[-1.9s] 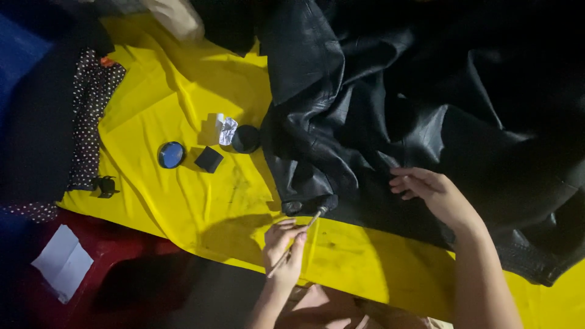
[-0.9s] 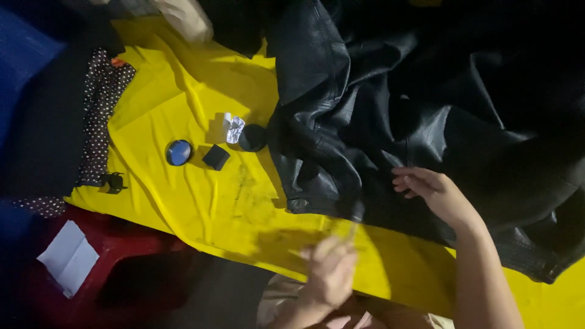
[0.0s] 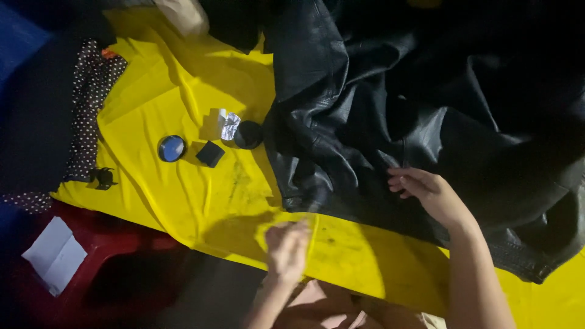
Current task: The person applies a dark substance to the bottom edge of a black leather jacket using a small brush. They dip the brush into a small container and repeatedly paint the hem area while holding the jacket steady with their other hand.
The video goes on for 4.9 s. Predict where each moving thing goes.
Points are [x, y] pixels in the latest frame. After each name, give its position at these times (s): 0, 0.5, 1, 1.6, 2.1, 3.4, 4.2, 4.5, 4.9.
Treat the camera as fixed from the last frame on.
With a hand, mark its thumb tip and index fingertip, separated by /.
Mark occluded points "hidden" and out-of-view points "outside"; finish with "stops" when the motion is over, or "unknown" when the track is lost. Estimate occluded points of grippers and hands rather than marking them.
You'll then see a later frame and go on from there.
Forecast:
small wooden-handled brush: [300, 230] [306, 228] [326, 244] [293, 230] [311, 229] [348, 242] [298, 250] [328, 245] [312, 240]
left hand: [312, 234]/[311, 233] [311, 234]/[310, 230] [333, 263]/[333, 256] [301, 232]/[298, 231] [314, 238]/[316, 234] [353, 257]/[353, 252] [298, 244]/[303, 240] [332, 258]/[331, 253] [313, 242]/[312, 241]

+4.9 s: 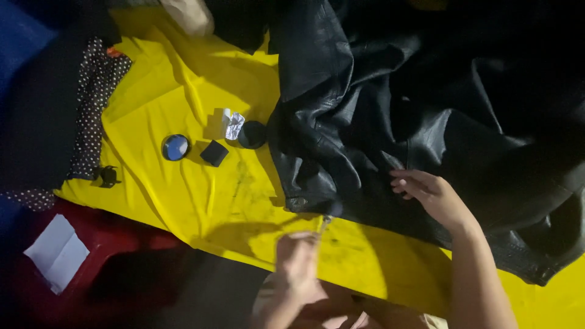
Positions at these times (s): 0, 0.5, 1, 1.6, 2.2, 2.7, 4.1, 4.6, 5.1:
small wooden-handled brush: [316, 239] [320, 235] [309, 231] [329, 234] [323, 230] [309, 233] [281, 212] [295, 223] [265, 218]
left hand: [318, 242]/[316, 241] [322, 238]/[320, 237] [312, 233]/[314, 231] [341, 248]/[336, 243] [331, 237]/[328, 236] [313, 232]/[310, 230] [286, 207]/[287, 209] [301, 224]/[300, 224] [271, 213]/[273, 211]

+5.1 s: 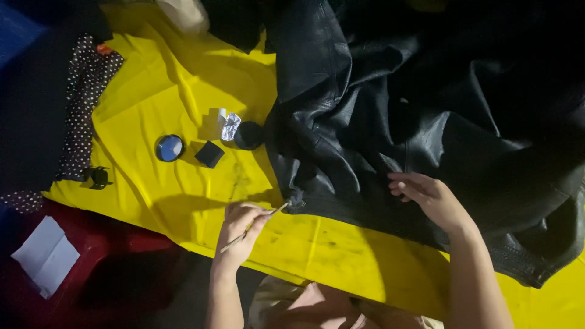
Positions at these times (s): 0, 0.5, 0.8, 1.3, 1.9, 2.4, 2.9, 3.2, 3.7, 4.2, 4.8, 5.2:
small wooden-handled brush: [261, 222] [257, 219] [280, 224] [292, 231] [279, 232] [302, 247] [305, 243] [318, 238] [313, 231] [325, 220] [316, 228] [336, 244]
left hand: [267, 217]/[269, 215] [250, 210]/[261, 214] [286, 215]/[285, 213] [293, 225]/[294, 226] [273, 229]/[283, 228] [307, 249]/[302, 248] [312, 244]/[307, 251] [320, 235]/[319, 235] [318, 233]/[315, 229] [328, 219]/[327, 215] [318, 223]/[317, 223] [342, 253]/[339, 250]
right hand: [404, 187]/[391, 178] [403, 187]/[392, 179] [405, 189]/[391, 178] [404, 188]/[391, 176] [403, 187]/[390, 177] [404, 188]/[391, 176] [403, 187]/[390, 177] [403, 188]/[389, 176] [425, 176]/[408, 169] [427, 176]/[411, 167] stops

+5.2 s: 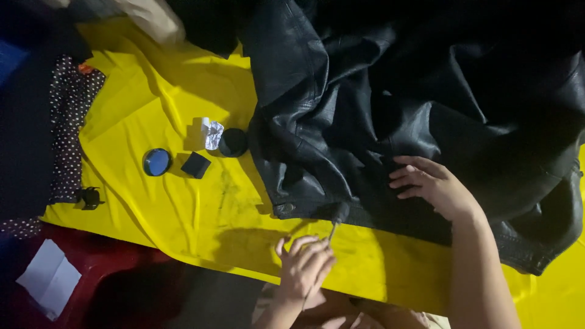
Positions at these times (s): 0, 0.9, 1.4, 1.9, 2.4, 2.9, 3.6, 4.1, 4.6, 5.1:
small wooden-handled brush: [325, 247] [345, 247] [335, 232] [328, 233] [323, 236] [340, 238] [300, 231] [306, 242] [299, 243] [311, 245]
left hand: [332, 255]/[329, 252] [351, 257]/[348, 255] [338, 243]/[340, 234] [331, 237]/[332, 236] [327, 242]/[327, 239] [347, 251]/[347, 248] [310, 227]/[308, 224] [313, 246]/[312, 244] [311, 243]/[308, 238] [319, 243]/[320, 242]

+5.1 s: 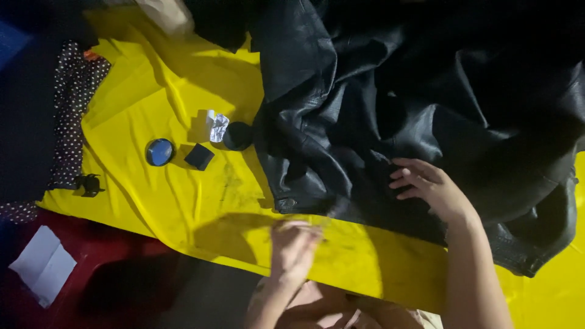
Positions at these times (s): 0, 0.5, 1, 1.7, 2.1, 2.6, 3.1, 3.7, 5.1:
small wooden-handled brush: [313, 239] [334, 243] [288, 236] [335, 247] [276, 221] [304, 221] [296, 219] [311, 228] [241, 220]
left hand: [321, 238]/[321, 236] [340, 253]/[340, 256] [282, 228]/[294, 232] [346, 244]/[337, 244] [273, 214]/[284, 215] [308, 218]/[312, 220] [291, 212]/[299, 211] [323, 227]/[322, 229] [241, 214]/[252, 212]

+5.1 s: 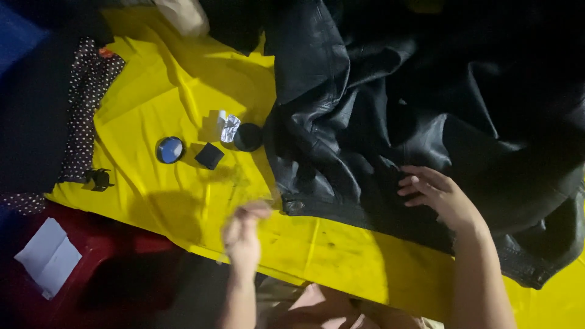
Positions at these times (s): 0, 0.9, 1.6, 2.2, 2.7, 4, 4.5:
small wooden-handled brush: [254, 218] [242, 168] [310, 240] [303, 225] [317, 232] [289, 225] [297, 221]
left hand: [254, 212]/[266, 210] [249, 168]/[248, 166] [320, 238]/[318, 234] [318, 229]/[318, 224] [324, 239]/[326, 237] [297, 220]/[299, 215] [305, 217]/[304, 216]

